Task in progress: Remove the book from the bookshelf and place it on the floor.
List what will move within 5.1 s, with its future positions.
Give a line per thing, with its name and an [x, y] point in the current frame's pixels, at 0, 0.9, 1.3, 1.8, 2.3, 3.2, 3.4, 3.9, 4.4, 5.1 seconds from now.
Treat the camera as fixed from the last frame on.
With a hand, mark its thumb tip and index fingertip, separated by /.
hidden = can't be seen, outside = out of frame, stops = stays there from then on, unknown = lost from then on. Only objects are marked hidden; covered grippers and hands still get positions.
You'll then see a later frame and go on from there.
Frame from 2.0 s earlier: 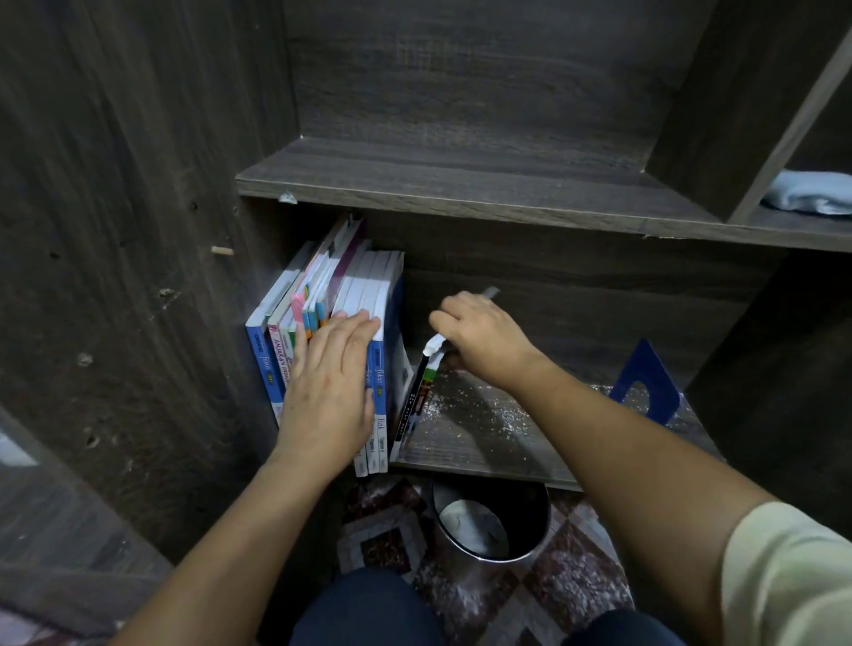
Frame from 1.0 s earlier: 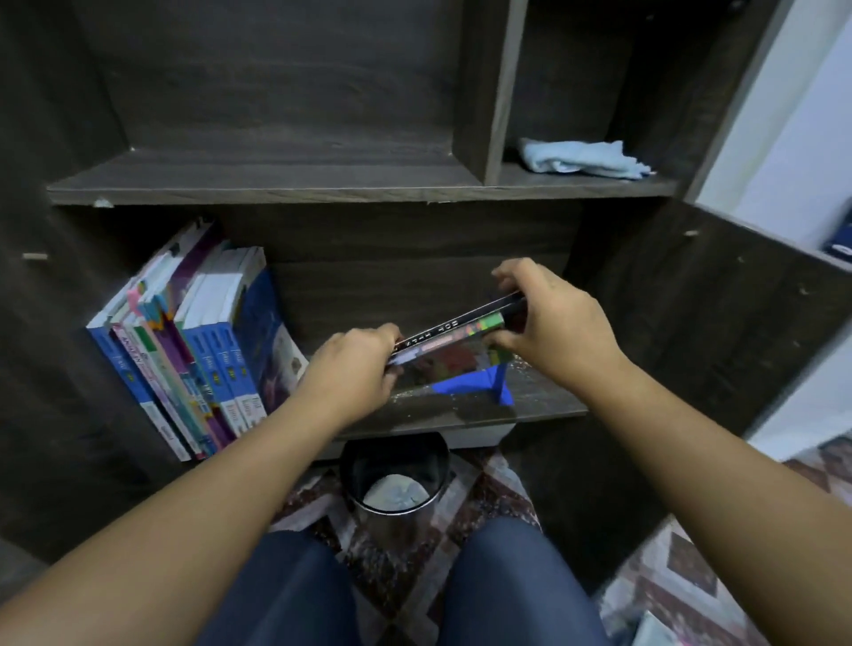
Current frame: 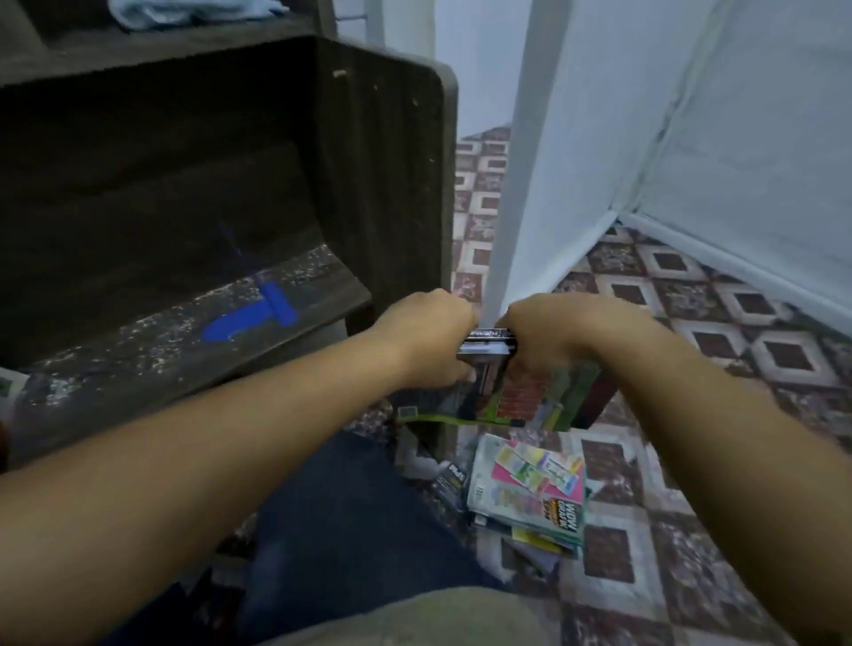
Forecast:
black paperback books: [499, 386] [532, 464] [501, 463] stops
blue metal bookend: [256, 306] [256, 306] [256, 306] [256, 306] [256, 306] [250, 293] [264, 299] [319, 341] [343, 399] [339, 420]
left hand: [478, 370]/[465, 343] [478, 418]/[487, 395] [468, 423]/[474, 398] [387, 373]/[380, 358] [106, 366]/[81, 342] [195, 385]/[198, 346] [215, 373]/[219, 353] [221, 385]/[231, 360] [238, 371]/[235, 352] [250, 356]/[239, 341]
right hand: [505, 374]/[511, 362] [539, 508]/[514, 465] [535, 486]/[524, 460] [411, 345]/[415, 325] [156, 338]/[164, 308] [257, 273]/[244, 260] [259, 268]/[254, 256] [320, 302]/[298, 252] [351, 378]/[339, 355] [341, 396]/[338, 383]

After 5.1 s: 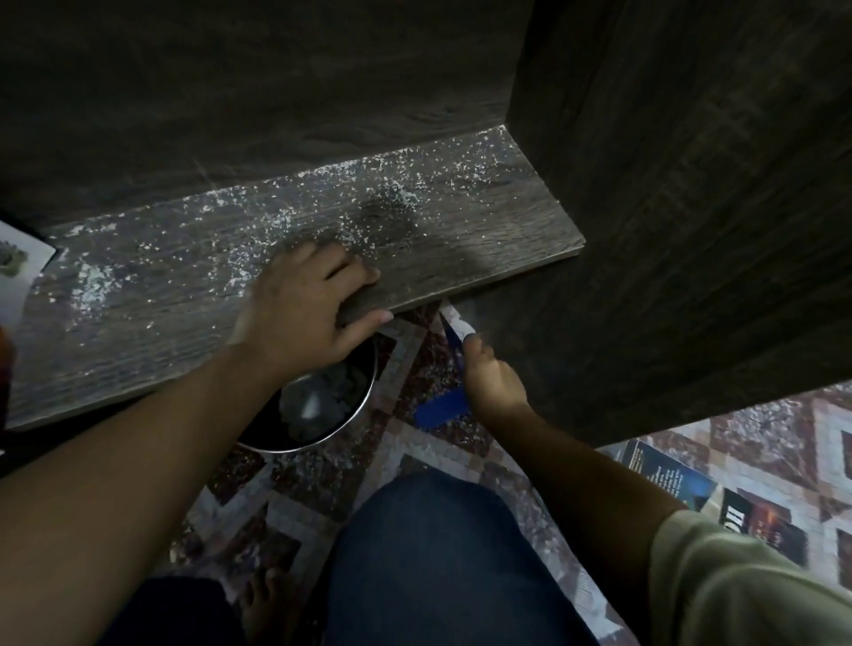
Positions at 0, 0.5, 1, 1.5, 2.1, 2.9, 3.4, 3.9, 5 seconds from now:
pair of blue and white textbooks: [20, 273] [20, 273] [20, 273] [20, 273] [20, 273] [76, 242] [114, 148] [345, 235] [793, 462]
left hand: [385, 308]/[366, 272] [385, 307]/[366, 272] [342, 313]/[328, 258] outside unknown
right hand: [469, 369]/[467, 348] [461, 382]/[464, 364] [468, 330]/[470, 303] outside unknown

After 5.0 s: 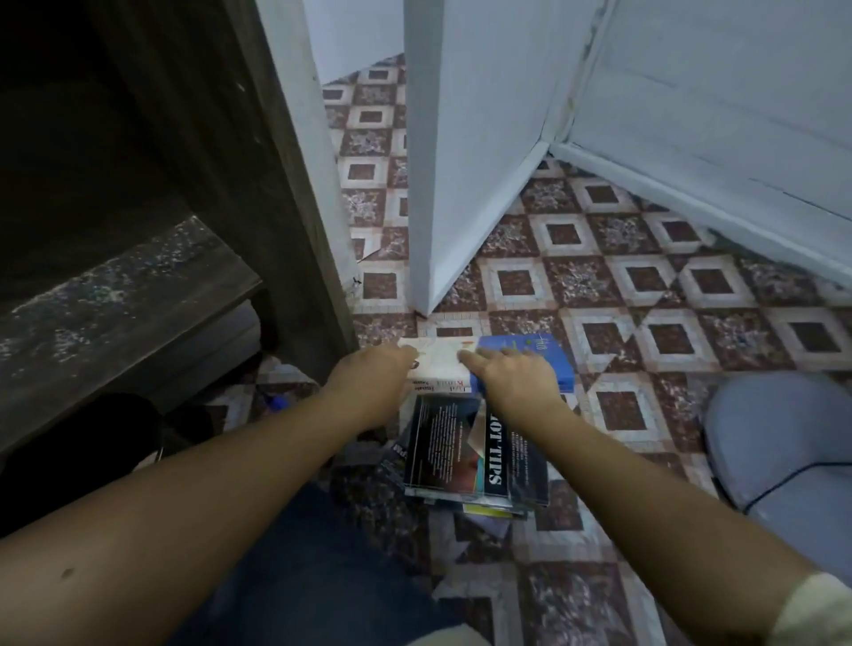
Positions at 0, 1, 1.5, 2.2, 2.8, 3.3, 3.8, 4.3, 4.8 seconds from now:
pair of blue and white textbooks: [482, 362] [461, 455] stops
green book and blue Kimia textbook: outside outside outside outside outside outside outside [74, 372] [402, 376]
left hand: [411, 379]/[414, 355] [333, 372]/[331, 336] outside unknown
right hand: [486, 384]/[463, 347] [393, 349]/[397, 328] outside outside outside outside outside outside [374, 401]/[363, 357]

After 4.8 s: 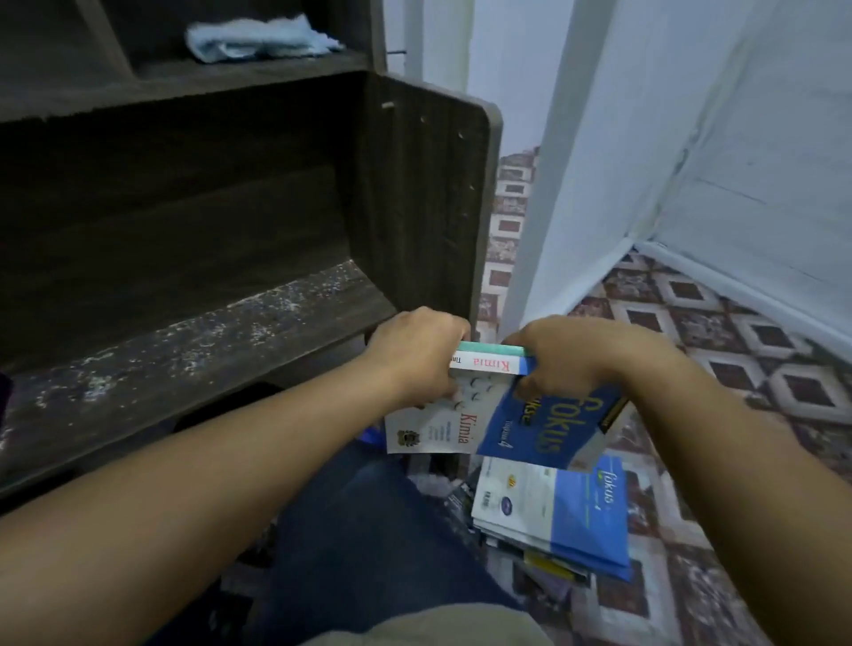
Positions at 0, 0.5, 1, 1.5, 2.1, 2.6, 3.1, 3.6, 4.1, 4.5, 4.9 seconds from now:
green book and blue Kimia textbook: [499, 404] [585, 407] [564, 457] [551, 497] stops
left hand: [465, 385]/[467, 357] [527, 401]/[532, 388] [508, 423]/[508, 405] [483, 422]/[486, 400] [306, 352]/[298, 338] outside outside outside outside outside outside
right hand: [510, 390]/[499, 363] [593, 415]/[564, 389] [568, 524]/[545, 478] [538, 481]/[545, 477] [344, 317]/[350, 310] [29, 312]/[38, 304] outside outside outside outside outside

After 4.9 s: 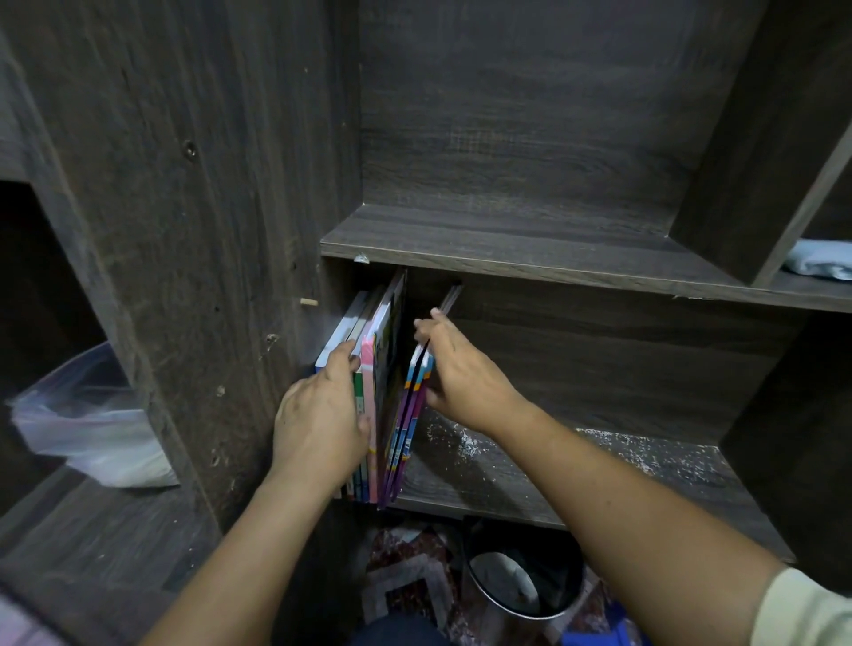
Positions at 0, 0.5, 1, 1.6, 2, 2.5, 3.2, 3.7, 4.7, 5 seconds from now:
pair of purple and light blue books: [411, 400] [434, 404] [533, 413] [716, 505] outside outside outside outside hidden hidden
left hand: [365, 410]/[352, 339] [384, 433]/[351, 343] [488, 470]/[462, 403] [619, 450]/[620, 439] outside outside outside outside [497, 439]/[486, 384] [382, 419]/[352, 344]
right hand: [430, 390]/[414, 330] [478, 360]/[464, 353] [585, 377]/[586, 356] [812, 468]/[827, 446] outside outside outside outside [587, 424]/[588, 399] [462, 407]/[453, 364]

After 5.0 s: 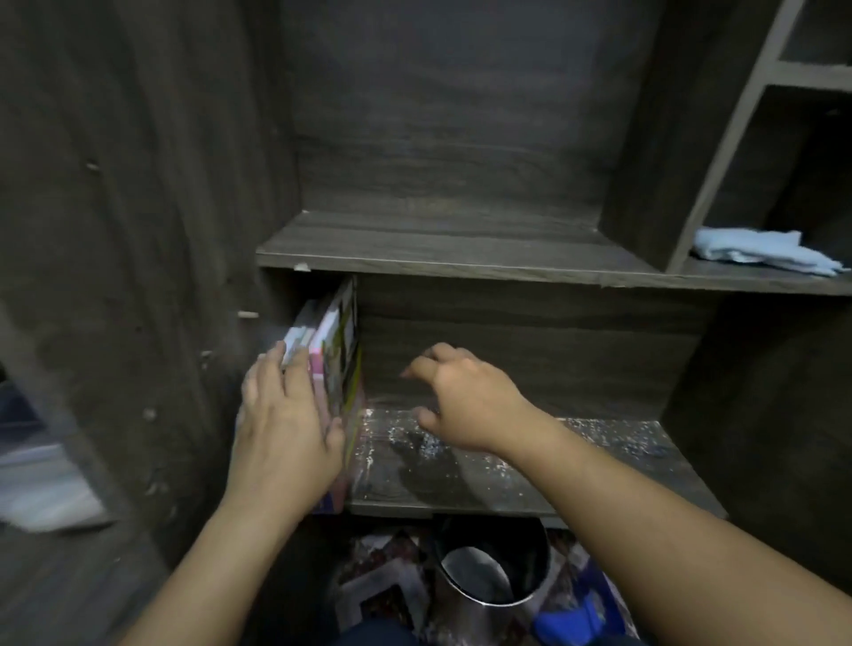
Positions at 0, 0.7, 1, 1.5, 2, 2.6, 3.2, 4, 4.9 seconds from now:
pink book and green-spined book: [333, 380] [348, 406] [351, 404] [355, 404] [367, 403] [392, 394] [435, 412] [526, 450] [666, 530]
left hand: [333, 428]/[296, 354] [312, 429]/[289, 354] [314, 430]/[319, 365] [319, 436]/[303, 367] [335, 446]/[306, 368] [381, 445]/[361, 424] [417, 439]/[415, 408] [522, 438]/[502, 414] [691, 522]/[665, 482]
right hand: [412, 407]/[402, 366] [361, 376]/[346, 353] [368, 375]/[348, 344] [386, 377]/[354, 342] [392, 375]/[364, 340] [425, 375]/[409, 367] [498, 413]/[492, 408] [573, 458]/[578, 429] [742, 551]/[730, 512]

